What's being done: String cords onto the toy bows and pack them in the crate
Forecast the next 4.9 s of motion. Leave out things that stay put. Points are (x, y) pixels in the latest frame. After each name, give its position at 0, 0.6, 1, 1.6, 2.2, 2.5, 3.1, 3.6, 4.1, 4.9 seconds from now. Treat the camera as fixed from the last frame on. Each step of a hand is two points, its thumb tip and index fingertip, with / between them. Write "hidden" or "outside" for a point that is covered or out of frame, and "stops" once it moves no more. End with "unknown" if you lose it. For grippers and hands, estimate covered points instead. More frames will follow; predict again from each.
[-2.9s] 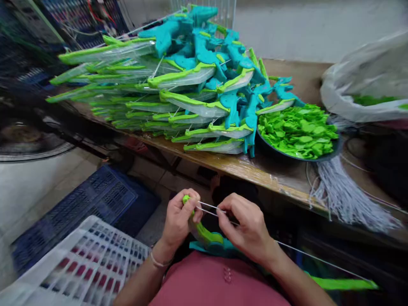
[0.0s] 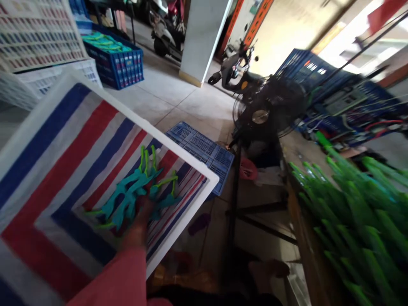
teal and green toy bow: hidden (94, 218) outside hidden outside outside outside outside outside outside

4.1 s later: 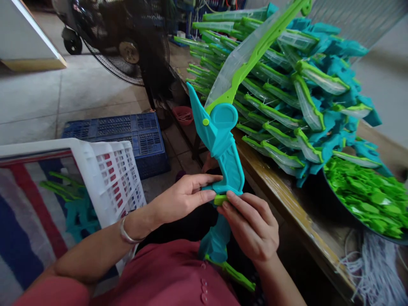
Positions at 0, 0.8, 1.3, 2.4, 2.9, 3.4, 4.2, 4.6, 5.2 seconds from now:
teal and green toy bow: (226, 187) (224, 193) (224, 195) hidden (195, 203) (198, 212) (201, 204) (206, 199) (208, 197)
small green plastic cap: hidden hidden hidden hidden hidden (285, 185) (210, 210) (220, 203) (214, 201)
left hand: (220, 195)/(228, 179) (222, 203)/(224, 183) (219, 206)/(224, 186) unknown
right hand: (224, 209)/(220, 204) (228, 203)/(226, 196) (225, 207)/(225, 195) (336, 184)/(327, 179) (337, 182)/(339, 184) (290, 188)/(290, 180) (213, 212)/(212, 213) (222, 207)/(223, 202) (218, 201)/(219, 198)

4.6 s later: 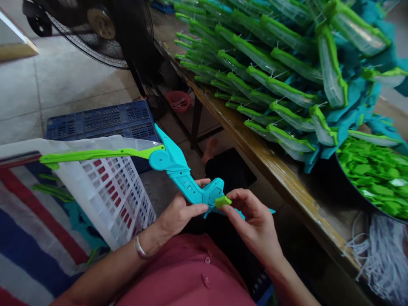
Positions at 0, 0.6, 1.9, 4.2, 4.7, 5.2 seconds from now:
teal and green toy bow: (207, 196) (209, 194) (206, 198) hidden hidden (213, 227)
small green plastic cap: (222, 201) (216, 199) (212, 201) hidden hidden (208, 229)
white cord: hidden hidden hidden hidden (273, 200) (233, 244)
right hand: (225, 206)/(226, 200) (220, 198)/(222, 195) (215, 204)/(216, 187) (399, 253)/(392, 258) (272, 232)/(266, 236) (248, 219)/(229, 220)

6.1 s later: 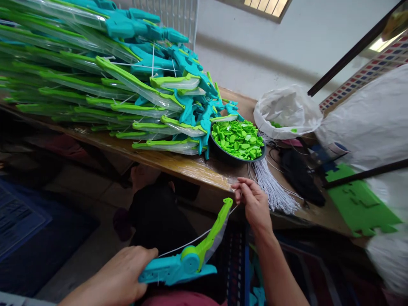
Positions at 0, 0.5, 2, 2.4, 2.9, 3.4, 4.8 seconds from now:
teal and green toy bow: (150, 274) (162, 271) (166, 281) (159, 279) (149, 265) (147, 265) hidden
small green plastic cap: (133, 301) (141, 296) (146, 305) (136, 304) hidden hidden hidden
white cord: (201, 237) (194, 238) (192, 237) (190, 235) (213, 264) (210, 261) hidden
left hand: (136, 288)/(159, 259) (170, 290)/(193, 256) (182, 300)/(190, 267) (167, 300)/(176, 270) (147, 271)/(158, 242) (146, 269)/(158, 243) (65, 249)/(53, 230)
right hand: (240, 182)/(237, 181) (200, 204)/(198, 198) (196, 202)/(192, 196) (202, 200)/(198, 194) (236, 195)/(232, 193) (225, 191)/(223, 195) unknown

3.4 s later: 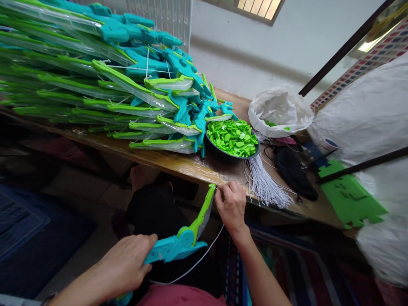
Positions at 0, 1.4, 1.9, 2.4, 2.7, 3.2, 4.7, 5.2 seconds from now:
teal and green toy bow: (145, 260) hidden (137, 277) outside outside outside hidden outside
white cord: (205, 253) hidden hidden hidden hidden hidden outside hidden
left hand: (144, 264)/(156, 240) (65, 243)/(53, 226) outside outside unknown

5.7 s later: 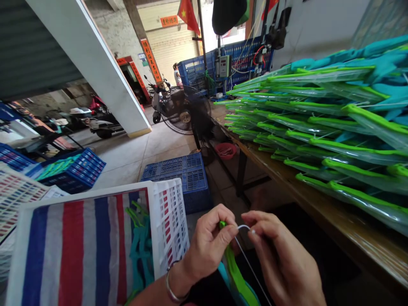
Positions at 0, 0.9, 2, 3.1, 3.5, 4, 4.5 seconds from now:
teal and green toy bow: (241, 287) (254, 292) (250, 292) stops
white cord: (245, 253) (252, 267) (248, 261) (246, 232) (250, 242) (255, 255) (261, 255)
left hand: (237, 227)/(235, 235) (240, 225)/(236, 236) (241, 228)/(239, 235) (246, 220)/(242, 230) (245, 219)/(241, 231) (256, 228)/(248, 237) (261, 232)/(256, 237)
right hand: (253, 231)/(249, 234) (246, 233)/(246, 243) (247, 232)/(245, 236) (248, 231)/(249, 241) (248, 231)/(243, 227) (264, 260)/(266, 273) (268, 264)/(269, 279)

